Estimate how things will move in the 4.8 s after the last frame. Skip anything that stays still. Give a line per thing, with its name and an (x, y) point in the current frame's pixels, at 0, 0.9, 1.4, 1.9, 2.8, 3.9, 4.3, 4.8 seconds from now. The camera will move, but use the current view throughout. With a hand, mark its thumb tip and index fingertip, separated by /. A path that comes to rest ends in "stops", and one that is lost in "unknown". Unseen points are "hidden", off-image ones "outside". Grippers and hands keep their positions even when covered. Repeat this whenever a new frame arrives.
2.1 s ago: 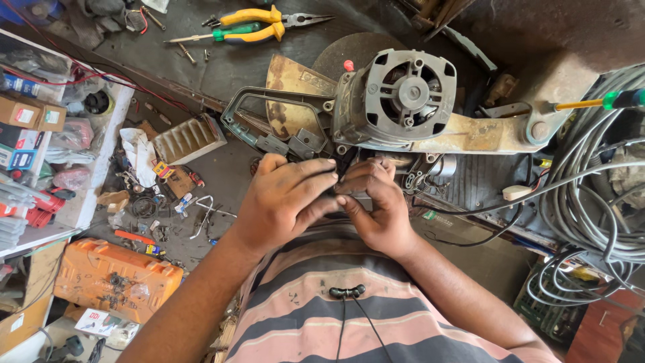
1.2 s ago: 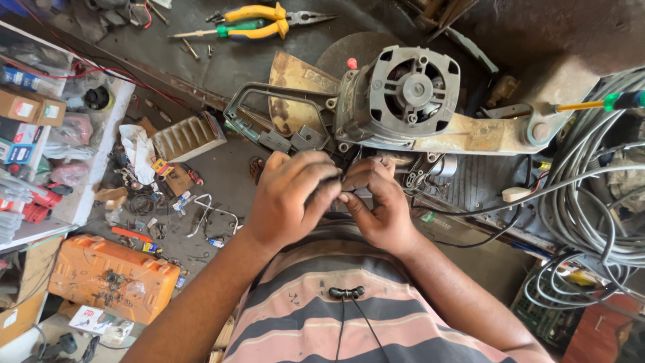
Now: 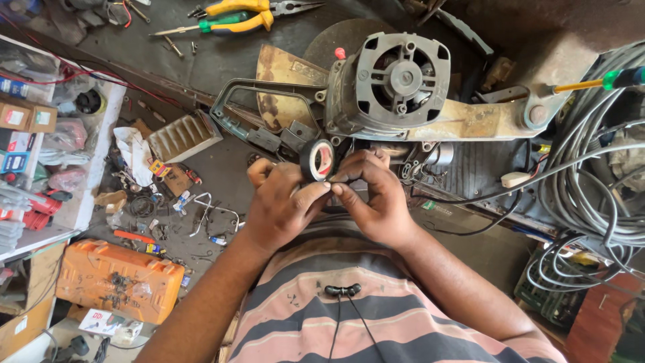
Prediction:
roll of black electrical tape: (319, 159) (322, 208) (312, 160) (324, 206) (315, 194) (306, 158) (316, 199) (310, 184)
left hand: (328, 194)/(323, 184) (321, 200)/(314, 191) (327, 183)/(318, 171) (321, 199)/(332, 179) (331, 208)/(326, 165) (325, 177)/(321, 154) (326, 211)/(313, 174) (313, 229)/(301, 179)
right hand: (333, 189)/(339, 184) (326, 194)/(326, 181) (332, 194)/(334, 188) (332, 192)/(338, 184) (331, 192)/(337, 184) (333, 193)/(337, 185) (330, 187)/(334, 179) (329, 207)/(322, 197)

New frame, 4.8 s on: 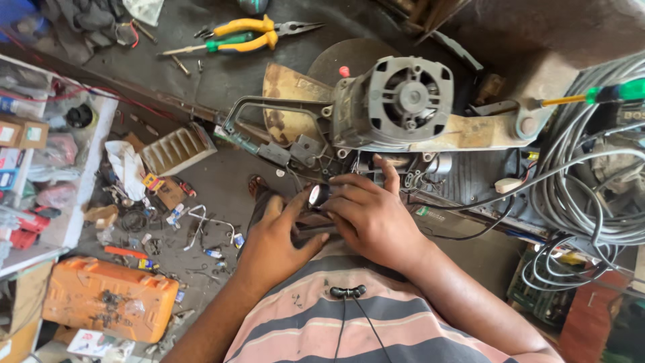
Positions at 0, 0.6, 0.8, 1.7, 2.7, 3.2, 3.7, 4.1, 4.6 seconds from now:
roll of black electrical tape: (316, 196) (316, 195) (317, 199) hidden (157, 153) (147, 95) (134, 28) stops
grey power cable: (524, 186) (524, 186) (524, 186) (524, 186) (524, 186) (524, 186) (524, 186) (485, 209) (465, 243)
thin black and white spliced wire: (326, 188) (309, 212) (306, 197) (312, 218) (308, 209) (310, 206) (331, 213) stops
left hand: (319, 238)/(306, 191) (309, 225)/(286, 193) (309, 246)/(315, 233) (310, 219)/(309, 217) (155, 120)/(156, 118) unknown
right hand: (336, 217)/(329, 208) (338, 226)/(332, 204) (321, 220)/(322, 197) (318, 215)/(321, 204) (313, 215)/(320, 208) (316, 222)/(314, 206) (396, 224)/(420, 217) (402, 187)/(431, 178) (415, 261)/(417, 243)

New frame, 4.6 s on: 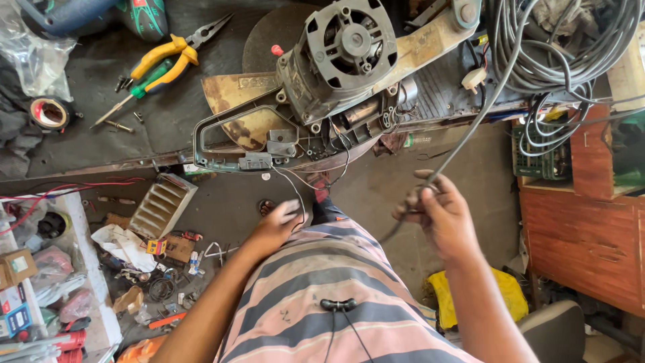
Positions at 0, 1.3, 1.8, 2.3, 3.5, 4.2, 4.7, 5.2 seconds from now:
grey power cable: (459, 146) (431, 136) (501, 101) (531, 142) (442, 188) (415, 171) (396, 162) (403, 170)
thin white switch wire: (295, 192) (290, 172) (290, 172) (290, 172) (270, 173) (266, 170) (268, 174) (269, 175)
left hand: (317, 206)/(311, 193) (323, 228)/(314, 213) (337, 204)/(339, 179) (319, 182)/(304, 177) (294, 189)/(301, 179) (298, 192)/(295, 186) (299, 202)/(301, 199) (311, 208)/(313, 201)
right hand: (423, 186)/(417, 170) (352, 211)/(350, 207) (377, 169)/(380, 174) (358, 171)/(352, 172) (316, 184)/(308, 188) (315, 192)/(316, 187) (336, 232)/(323, 230) (320, 195)/(317, 198)

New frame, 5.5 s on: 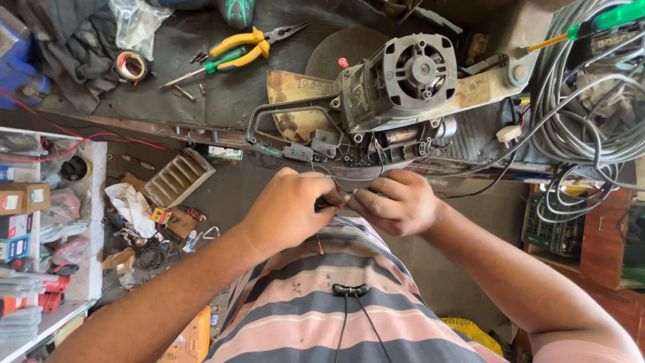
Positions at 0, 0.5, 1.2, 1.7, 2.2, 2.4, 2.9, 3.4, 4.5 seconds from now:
thin white switch wire: (312, 167) (316, 171) (322, 173) (324, 177) (321, 176) (325, 177) stops
left hand: (334, 212)/(332, 201) (338, 224)/(340, 208) (343, 227)/(346, 222) (343, 227)/(347, 221) (349, 230)/(352, 219) (353, 229)/(352, 219) stops
right hand: (357, 202)/(350, 197) (351, 227)/(353, 225) (362, 237)/(355, 230) (374, 240)/(372, 227) (363, 230)/(370, 219) (368, 228)/(379, 220) (372, 228)/(375, 219) (376, 230)/(366, 218) (366, 231)/(378, 220)

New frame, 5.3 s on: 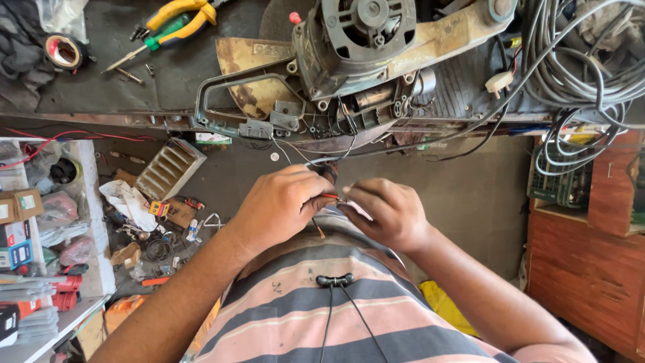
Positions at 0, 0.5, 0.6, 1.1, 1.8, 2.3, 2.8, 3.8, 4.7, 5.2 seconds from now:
grey power cable: (438, 140) (437, 139) (433, 134) (443, 134) (460, 129) (459, 134) (481, 137) (504, 135) (477, 162) (442, 177)
thin white switch wire: (283, 153) (283, 156) (283, 156) (283, 155) (278, 141) (275, 142) (277, 146) (284, 148) (279, 147) (286, 154)
left hand: (328, 203)/(328, 194) (323, 207)/(331, 194) (319, 205)/(329, 194) (322, 203)/(331, 192) (341, 184)/(342, 170) (307, 174)/(301, 169) (337, 170)/(321, 163) (338, 172)/(333, 166) (311, 188)/(311, 178) (307, 214)/(318, 203)
right hand: (346, 208)/(348, 189) (345, 202)/(346, 194) (341, 203)/(341, 199) (353, 204)/(351, 191) (360, 174)/(356, 181) (325, 187)/(318, 176) (344, 183)/(337, 176) (360, 174)/(352, 168) (337, 184)/(331, 189) (337, 207)/(335, 207)

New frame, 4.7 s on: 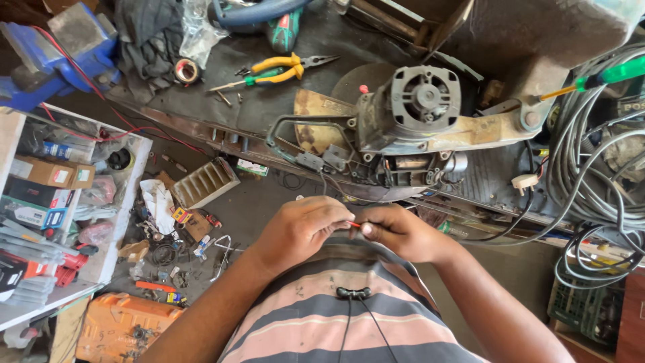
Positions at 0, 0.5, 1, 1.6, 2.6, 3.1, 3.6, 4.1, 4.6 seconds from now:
roll of black electrical tape: (186, 71) (186, 71) (186, 71) (186, 71) (322, 244) (343, 247) (336, 256) (345, 254) (345, 260)
grey power cable: (494, 243) (460, 248) (450, 254) (447, 263) (489, 262) (490, 258) (484, 250) stops
thin white switch wire: (324, 185) (328, 193) (334, 192) (345, 195) (332, 202) (326, 209) stops
left hand: (343, 225)/(346, 216) (332, 247)/(346, 240) (336, 246)/(347, 240) (321, 239)/(332, 222) (317, 264)/(316, 245) (343, 269)/(336, 251) (342, 275)/(334, 255) (348, 273)/(341, 254) (344, 285)/(339, 269)
right hand: (364, 231)/(356, 235) (358, 252)/(355, 253) (363, 256)/(359, 256) (356, 264)/(353, 267) (373, 244)/(371, 253) (360, 245)/(357, 237) (360, 246)/(361, 241) (365, 258)/(358, 232) (363, 250)/(359, 242)

